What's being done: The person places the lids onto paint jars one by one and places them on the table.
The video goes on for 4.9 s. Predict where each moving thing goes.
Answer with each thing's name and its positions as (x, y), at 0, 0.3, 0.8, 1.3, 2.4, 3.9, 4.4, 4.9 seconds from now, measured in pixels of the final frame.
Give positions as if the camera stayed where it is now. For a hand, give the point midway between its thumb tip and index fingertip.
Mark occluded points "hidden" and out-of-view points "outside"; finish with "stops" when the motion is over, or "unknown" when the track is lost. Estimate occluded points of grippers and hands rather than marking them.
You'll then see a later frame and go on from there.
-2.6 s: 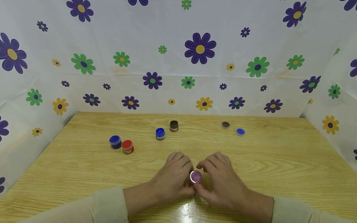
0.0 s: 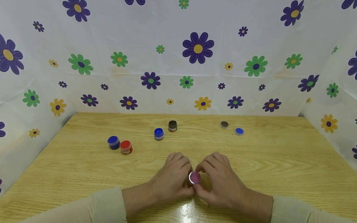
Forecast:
dark red paint jar with lid: (194, 178) (194, 179) (194, 179) (194, 179) (194, 179) (172, 168) (152, 154) (143, 148)
left hand: (186, 177) (186, 178) (187, 178) (186, 179) (187, 179) (169, 166) (149, 152) (142, 145)
right hand: (190, 175) (189, 176) (187, 176) (189, 176) (189, 176) (204, 161) (222, 146) (231, 137)

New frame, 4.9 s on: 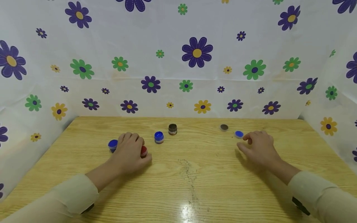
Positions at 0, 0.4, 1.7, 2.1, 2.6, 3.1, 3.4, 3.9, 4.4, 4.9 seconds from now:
blue paint jar: (159, 138) (159, 138) (161, 141) (169, 157) (181, 175) (183, 181) (185, 181) (193, 181) (194, 183) (195, 184)
blue jar lid: (239, 134) (239, 134) (237, 142) (223, 162) (204, 183) (205, 181) (201, 182) (196, 183) stops
left hand: (142, 148) (150, 143) (156, 141) (165, 157) (176, 176) (178, 180) (180, 178) (185, 179) (186, 179) (188, 181)
right hand: (231, 140) (231, 134) (227, 141) (214, 160) (196, 181) (198, 179) (195, 177) (191, 178) stops

